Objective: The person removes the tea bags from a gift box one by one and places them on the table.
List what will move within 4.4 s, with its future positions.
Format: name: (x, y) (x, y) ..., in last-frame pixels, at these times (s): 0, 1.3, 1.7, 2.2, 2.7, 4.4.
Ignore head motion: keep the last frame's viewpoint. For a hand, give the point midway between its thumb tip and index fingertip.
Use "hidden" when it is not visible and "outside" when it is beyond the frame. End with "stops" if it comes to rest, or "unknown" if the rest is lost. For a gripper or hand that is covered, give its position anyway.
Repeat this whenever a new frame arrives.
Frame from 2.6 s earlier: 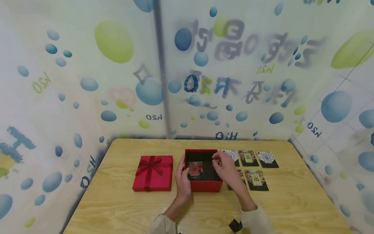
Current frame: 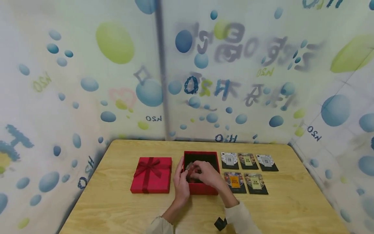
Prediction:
red and black tea bag packet: (192, 171) (235, 168) (244, 165) (260, 168) (274, 174) (274, 187)
right hand: (187, 172) (233, 163) (242, 161) (258, 162) (274, 168) unknown

